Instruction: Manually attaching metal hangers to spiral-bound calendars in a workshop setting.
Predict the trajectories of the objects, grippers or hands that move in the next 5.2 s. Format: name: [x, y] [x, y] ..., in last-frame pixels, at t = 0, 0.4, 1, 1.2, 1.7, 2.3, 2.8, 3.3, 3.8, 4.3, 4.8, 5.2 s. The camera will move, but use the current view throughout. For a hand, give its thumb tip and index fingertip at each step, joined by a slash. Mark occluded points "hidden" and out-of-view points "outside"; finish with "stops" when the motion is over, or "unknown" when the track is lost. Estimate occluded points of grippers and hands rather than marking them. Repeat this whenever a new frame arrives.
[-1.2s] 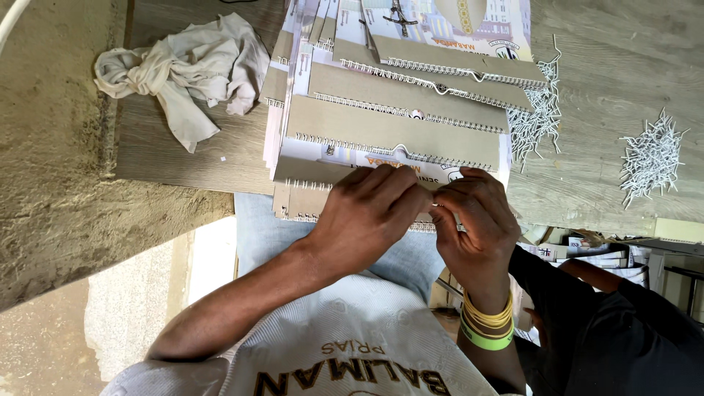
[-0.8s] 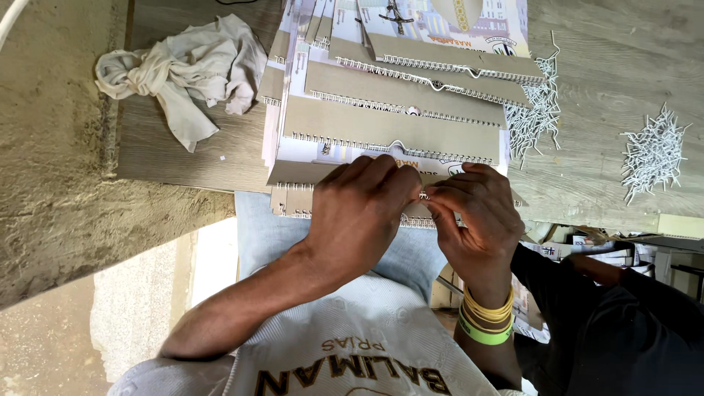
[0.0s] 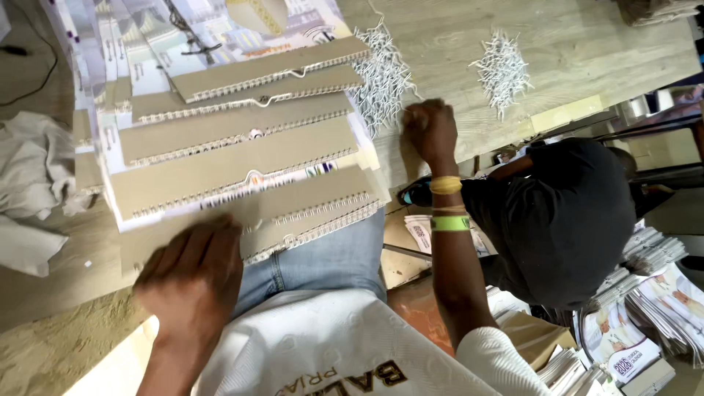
spiral-bound calendar with grey cardboard strip: [264, 211] [243, 135] [214, 165] stops
spiral-bound calendar with grey cardboard strip: [292, 233] [292, 233] [229, 221] [230, 227] [237, 227] [237, 227] [232, 228] [211, 227] [230, 217] stops
white wire hanger: hidden hidden hidden [298, 210] [282, 225] [295, 224] [275, 232] [238, 237] [275, 219] [277, 225] [274, 221] [273, 219]
left hand: [232, 212]/[238, 235] [187, 159]/[197, 159] [207, 243]/[219, 234] [207, 250]/[224, 256] [213, 259]/[232, 254] [227, 248]/[229, 251] [218, 244]/[228, 253] [194, 241]/[205, 247] [252, 222]/[258, 242] [248, 218]/[254, 244] [234, 215]/[250, 241] [248, 214]/[252, 229]
right hand: [408, 121]/[411, 106] [416, 117]/[412, 119] [373, 150]/[368, 152] [324, 198]/[318, 206] [304, 224]/[302, 226] [316, 219]/[313, 223] [294, 226]/[292, 229] [253, 249]/[261, 228] [278, 206]/[283, 214] [275, 209]/[279, 215] [276, 207]/[284, 219] [275, 213]/[304, 224]

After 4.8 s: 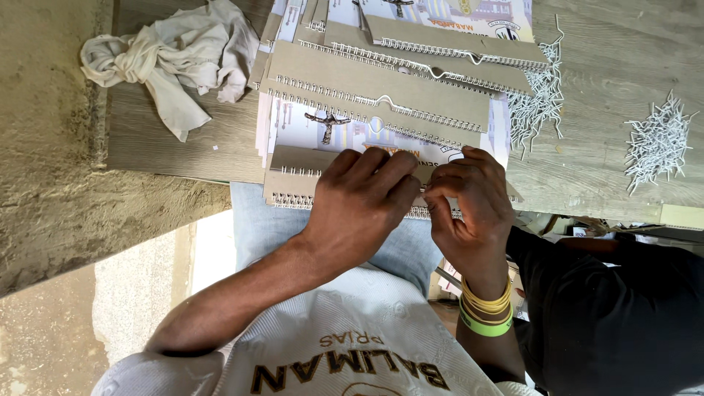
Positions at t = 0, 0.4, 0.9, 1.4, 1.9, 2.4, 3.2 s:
spiral-bound calendar with grey cardboard strip: [385, 167] [390, 168] [388, 170] [391, 167] [398, 167] [398, 165] [371, 180]
white wire hanger: [421, 191] [425, 189] [430, 193] [423, 181] [425, 189] [425, 182] [367, 194]
left hand: [394, 169]/[395, 198] [412, 174]/[407, 189] [414, 170]/[411, 186] [389, 173]/[407, 165] [384, 175]/[406, 171] [375, 169]/[386, 183] [344, 160]/[355, 174]
right hand: [424, 179]/[427, 194] [424, 184]/[448, 207] [427, 180]/[446, 205] [423, 179]/[440, 201] [430, 178]/[439, 203] [432, 171]/[443, 194] [390, 205]/[403, 196]

